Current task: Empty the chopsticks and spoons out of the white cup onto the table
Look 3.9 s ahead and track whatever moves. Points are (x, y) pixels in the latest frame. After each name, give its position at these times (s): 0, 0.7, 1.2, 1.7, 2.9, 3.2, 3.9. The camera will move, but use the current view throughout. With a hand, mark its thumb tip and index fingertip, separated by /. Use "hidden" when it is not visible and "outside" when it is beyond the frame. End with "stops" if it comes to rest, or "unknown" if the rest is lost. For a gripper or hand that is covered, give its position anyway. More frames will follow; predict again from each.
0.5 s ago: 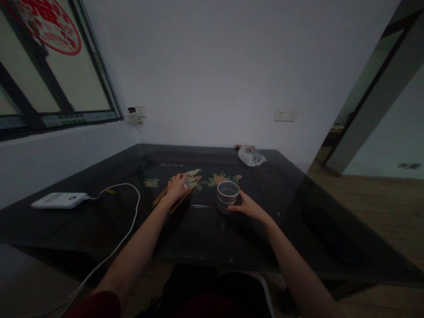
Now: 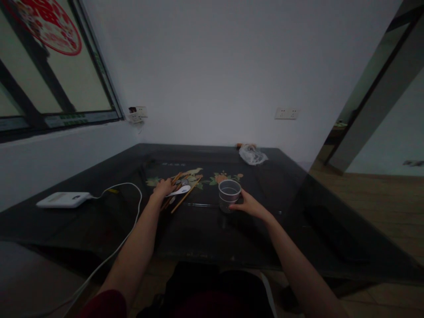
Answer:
translucent white cup: (229, 195) (229, 195) (229, 195) (229, 195) (159, 169) (162, 175) (163, 175)
left hand: (177, 186)/(171, 182) (183, 188)/(175, 184) (187, 184)/(185, 179) (207, 193)/(208, 186) (165, 178)/(153, 170) (167, 183)/(156, 176) (168, 182)/(155, 170)
right hand: (229, 207)/(230, 187) (229, 207)/(229, 187) (229, 207)/(230, 187) (229, 206)/(229, 186) (231, 202)/(230, 193) (230, 201)/(229, 195) (229, 201)/(228, 198)

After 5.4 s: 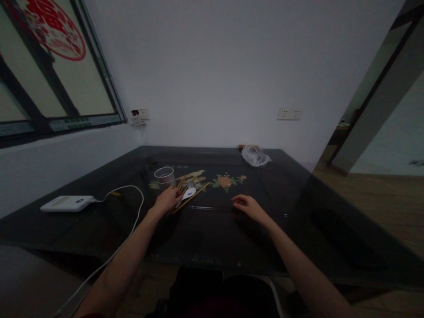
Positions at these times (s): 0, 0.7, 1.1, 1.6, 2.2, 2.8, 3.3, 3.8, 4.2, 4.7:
left hand: (183, 196)/(180, 197) (185, 197)/(180, 198) (187, 198)/(182, 196) (187, 199)/(183, 193) (187, 197)/(184, 197) (185, 199)/(182, 199) (212, 194)/(209, 196) (228, 208)/(226, 210) stops

